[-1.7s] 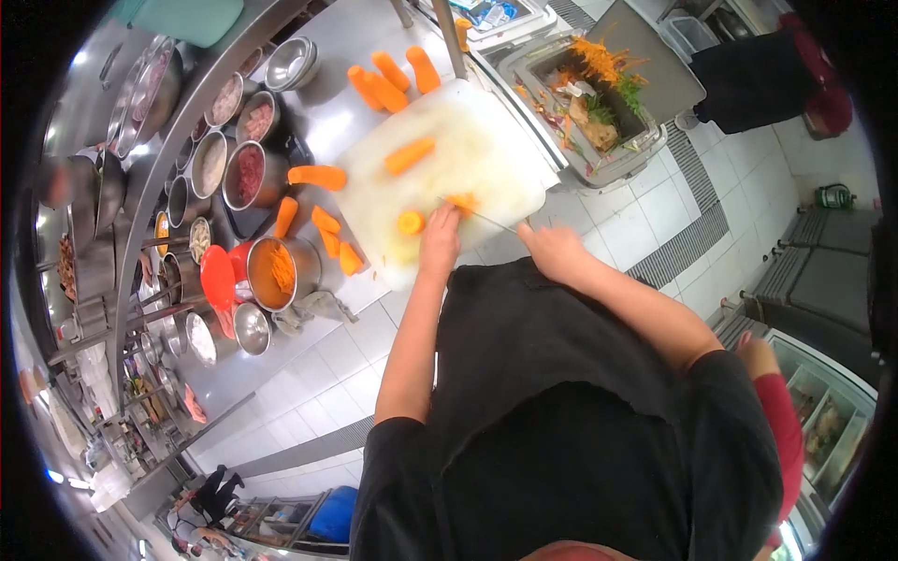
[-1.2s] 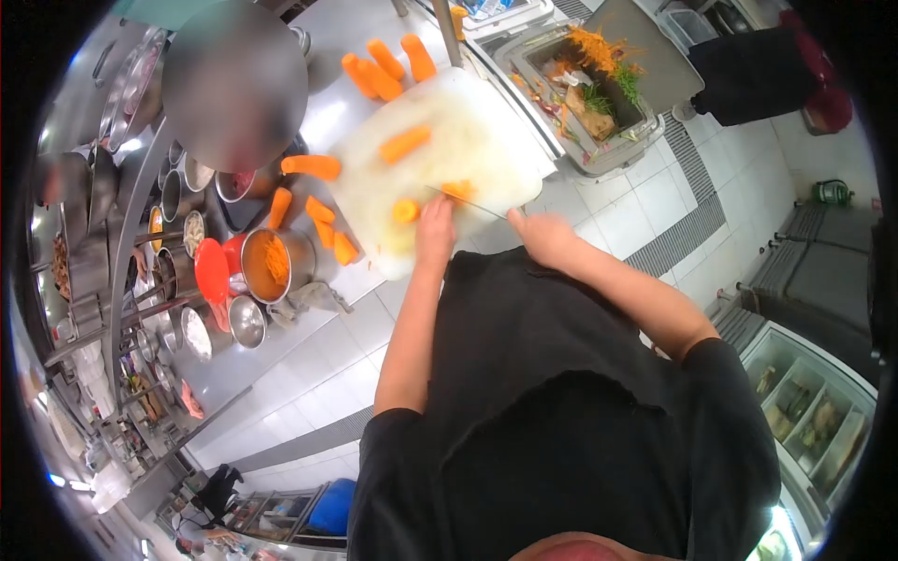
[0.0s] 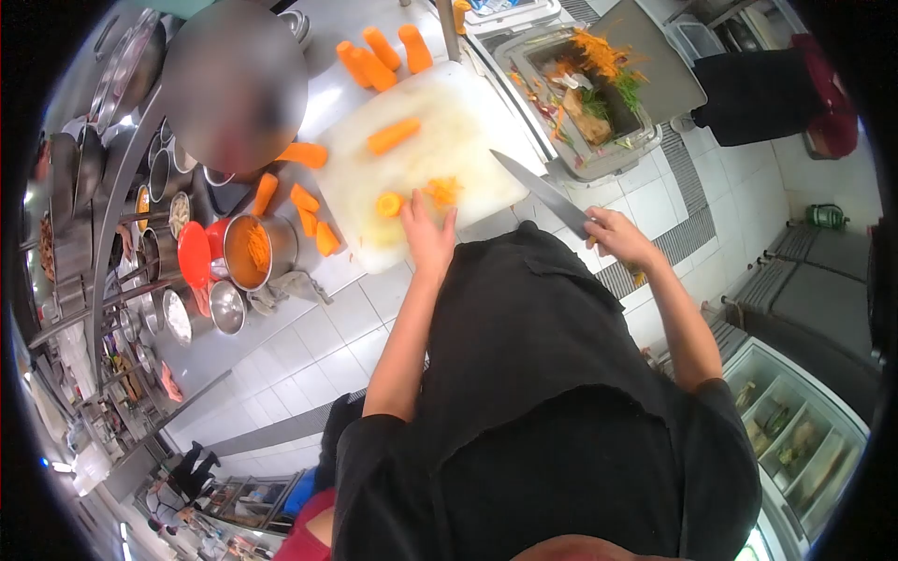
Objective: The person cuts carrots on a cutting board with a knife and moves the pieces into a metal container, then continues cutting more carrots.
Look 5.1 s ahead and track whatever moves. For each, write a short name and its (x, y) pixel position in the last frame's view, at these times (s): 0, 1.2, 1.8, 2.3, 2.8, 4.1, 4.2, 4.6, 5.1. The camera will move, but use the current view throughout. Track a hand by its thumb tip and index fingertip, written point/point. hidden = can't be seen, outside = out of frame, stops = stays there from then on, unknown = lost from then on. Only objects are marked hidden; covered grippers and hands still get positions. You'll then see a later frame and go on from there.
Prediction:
chef's knife with yellow handle: (564, 209) (340, 243) (454, 226) (346, 240) (498, 217) (472, 221) (476, 227) (493, 238) (473, 222)
bunch of thin carrot strips: (441, 192) (248, 245) (258, 244) stops
short carrot chunk: (389, 205) (389, 205) (389, 205) (389, 205) (404, 199) (425, 210) stops
left hand: (452, 209)/(425, 188) (270, 238)/(257, 233) (341, 222)/(329, 197) (228, 266)/(211, 254) (415, 210)/(400, 178) (434, 214)/(422, 199) stops
right hand: (585, 227)/(582, 225) (342, 240)/(351, 245) (470, 251)/(469, 234) (372, 255)/(368, 244) (518, 237)/(518, 222) (505, 246)/(496, 230) (508, 251)/(500, 238) (526, 261)/(520, 250) (500, 243)/(492, 230)

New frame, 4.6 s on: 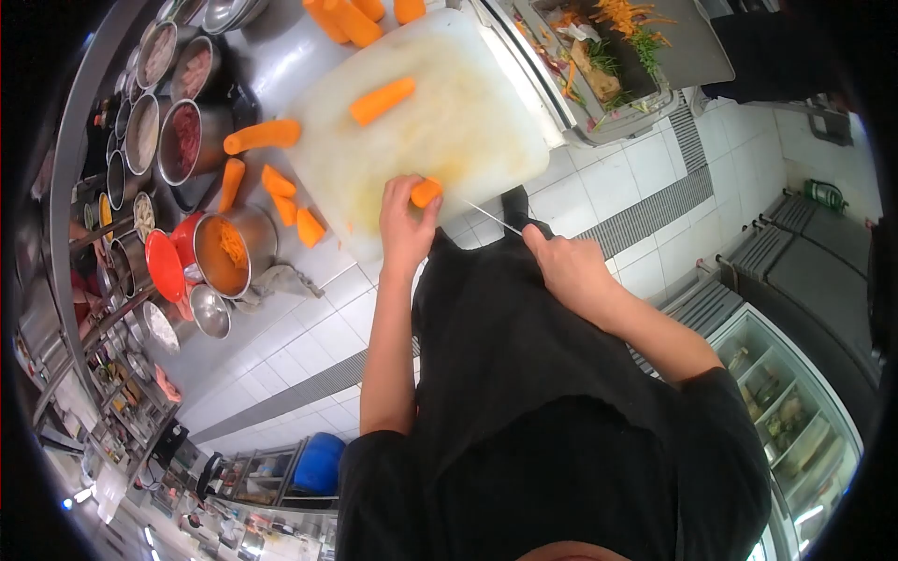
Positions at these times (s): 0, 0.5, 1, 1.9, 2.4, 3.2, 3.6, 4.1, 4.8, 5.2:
chef's knife with yellow handle: (511, 229) (482, 203) (489, 188) (482, 199) (496, 214) (487, 206) (495, 221) (496, 185) (482, 209) (494, 224)
short carrot chunk: (425, 192) (425, 192) (405, 187) (421, 191) (423, 191) (425, 188) (426, 187) (427, 189) (422, 200) (424, 198)
pile of carrot slices: hidden (449, 156) (449, 156) (449, 156) (449, 156) (449, 156) (449, 156) (465, 147) stops
left hand: (436, 199)/(422, 183) (437, 199)/(421, 181) (434, 207)/(396, 182) (438, 202)/(421, 174) (438, 198)/(425, 176) (437, 200)/(422, 179) (438, 197)/(423, 177) (436, 201)/(426, 172) (434, 207)/(418, 188) (433, 204)/(422, 186)
right hand: (549, 256)/(543, 244) (514, 227)/(505, 212) (529, 219)/(524, 206) (519, 230)/(516, 220) (535, 249)/(529, 237) (527, 240)/(520, 228) (533, 255)/(527, 242) (533, 218)/(526, 203) (521, 239)/(513, 225) (531, 255)/(524, 242)

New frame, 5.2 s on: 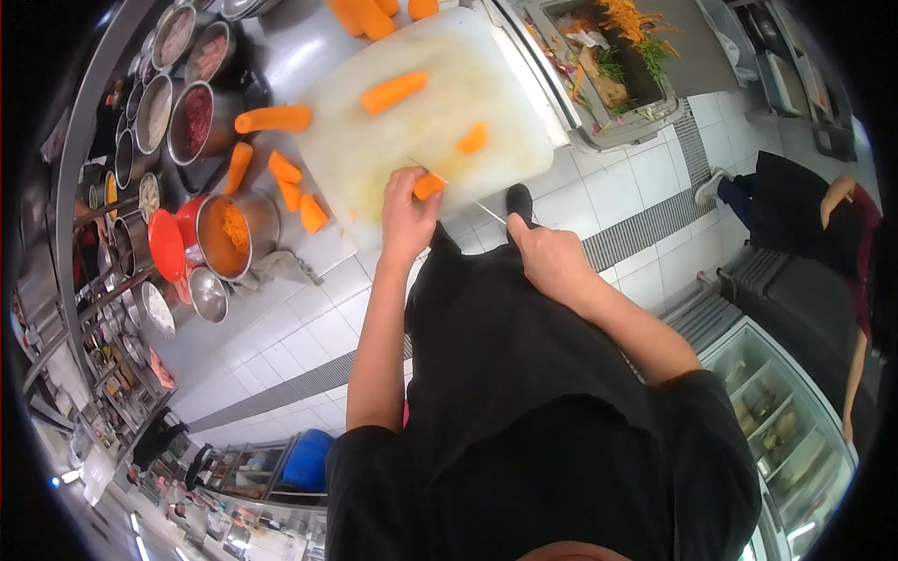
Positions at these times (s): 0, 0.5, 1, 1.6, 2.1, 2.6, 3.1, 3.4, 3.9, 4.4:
chef's knife with yellow handle: (497, 216) (494, 211) (494, 214) (484, 195) (492, 212) (490, 212) (489, 187) (478, 199) (493, 212) (470, 197)
right hand: (532, 249)/(525, 235) (525, 235)/(517, 221) (532, 245)/(525, 230) (526, 226)/(519, 211) (527, 238)/(519, 225) (527, 244)/(522, 232) (524, 216)/(512, 195) (519, 228)/(512, 212) (529, 235)/(522, 224) (503, 220)/(498, 208)

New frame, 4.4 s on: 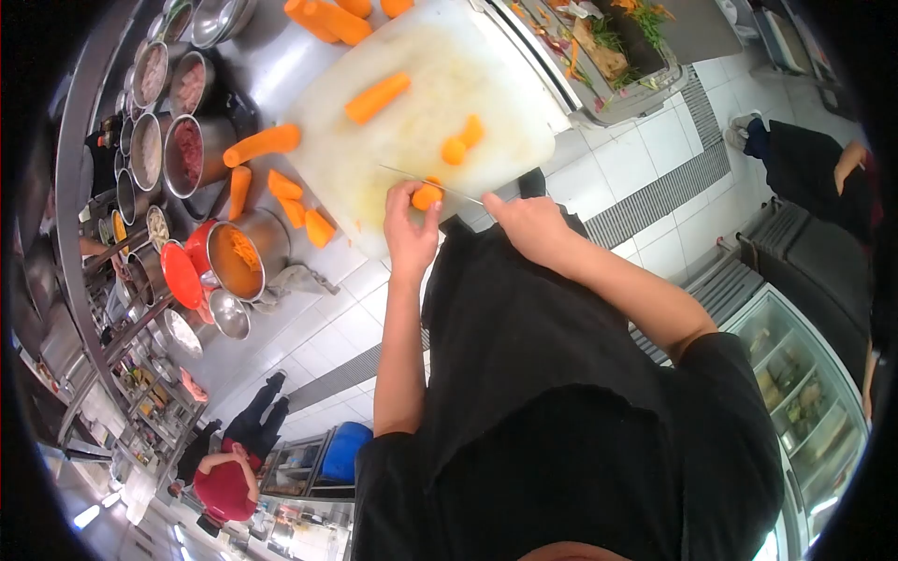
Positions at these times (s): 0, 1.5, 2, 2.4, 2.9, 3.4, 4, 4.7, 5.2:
chef's knife with yellow handle: (471, 199) (451, 169) (448, 191) (448, 191) (471, 168) (494, 206) (503, 223) (502, 217) (498, 215)
left hand: (435, 203)/(422, 187) (432, 231)/(416, 221) (545, 297)/(549, 276) (502, 266)/(499, 254) (448, 209)/(415, 186) (442, 205)/(423, 193) stops
right hand: (508, 217)/(502, 205) (489, 182)/(473, 165) (439, 382)/(430, 376) (513, 267)/(507, 247) (501, 193)/(487, 166) (532, 230)/(526, 214) (540, 249)/(539, 238) (536, 242)/(532, 231) (538, 246)/(533, 233)

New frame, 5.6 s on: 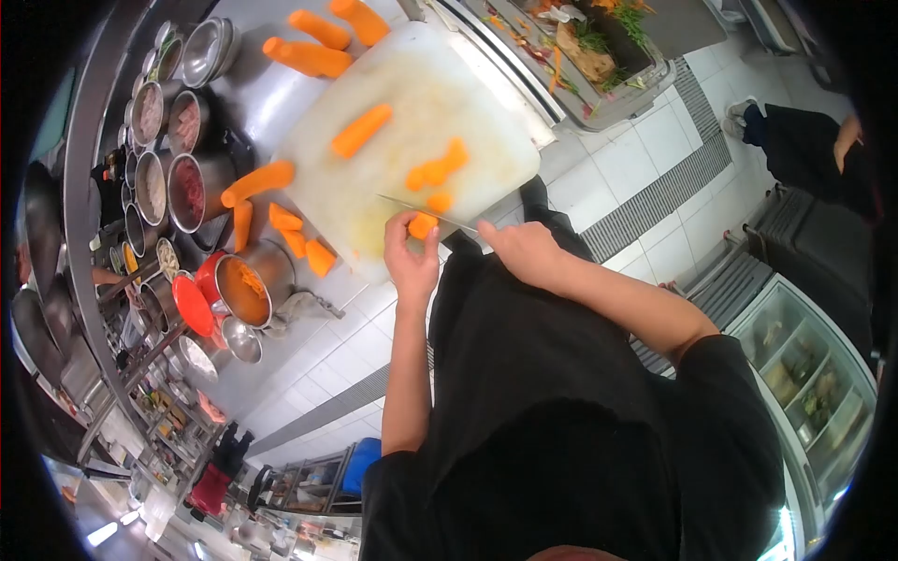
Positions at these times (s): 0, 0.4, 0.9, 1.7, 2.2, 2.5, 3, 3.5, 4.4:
chef's knife with yellow handle: (467, 229) (474, 208) (468, 224) (477, 244) (465, 229) (469, 221) (467, 231) (468, 251) (459, 238)
short carrot chunk: (422, 226) (416, 235) (401, 241) (413, 226) (412, 226) (408, 235) (401, 247) (407, 242) (409, 238)
left hand: (434, 228)/(417, 216) (439, 236)/(416, 210) (425, 229)/(402, 215) (422, 227)/(406, 214) (423, 228)/(408, 216) (424, 231)/(402, 212) (420, 241)/(401, 230) stops
right hand: (502, 245)/(496, 233) (523, 228)/(505, 209) (517, 244)/(505, 229) (519, 266)/(515, 255) (502, 249)/(497, 238) (513, 237)/(497, 220) (510, 243)/(496, 229) (514, 265)/(509, 256) (498, 252)/(491, 241)

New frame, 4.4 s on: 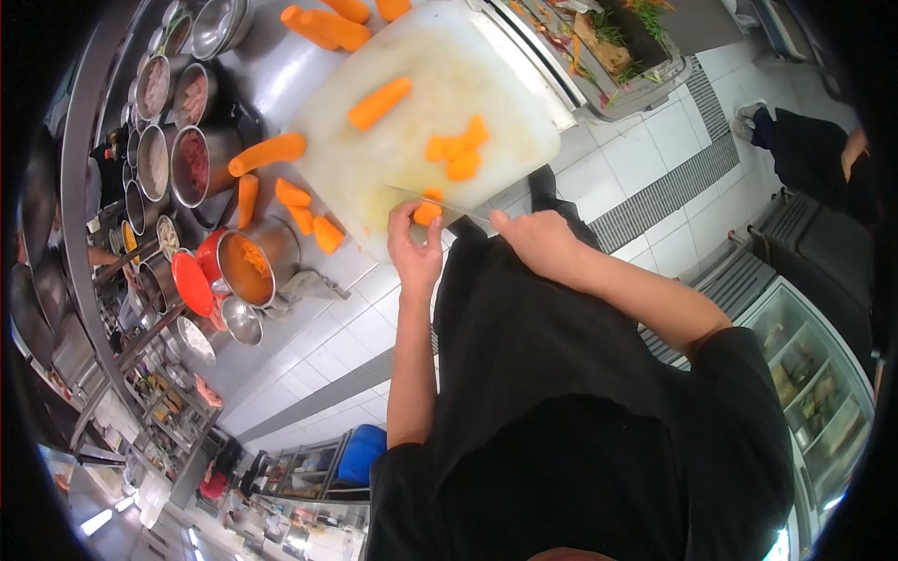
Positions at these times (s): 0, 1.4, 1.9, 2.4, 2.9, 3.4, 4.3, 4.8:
chef's knife with yellow handle: (477, 216) (485, 227) (468, 216) (476, 191) (485, 208) (478, 225) (476, 224) (469, 220)
left hand: (437, 216)/(420, 204) (435, 217)/(416, 207) (434, 216)/(417, 205) (438, 224)/(408, 189) (440, 222)/(412, 207) stops
right hand: (515, 233)/(509, 221) (533, 250)/(527, 237) (509, 239)/(503, 226) (525, 213)/(509, 196) (535, 232)/(519, 213) (523, 247)/(516, 234) (523, 248)/(519, 235) (513, 242)/(509, 230)

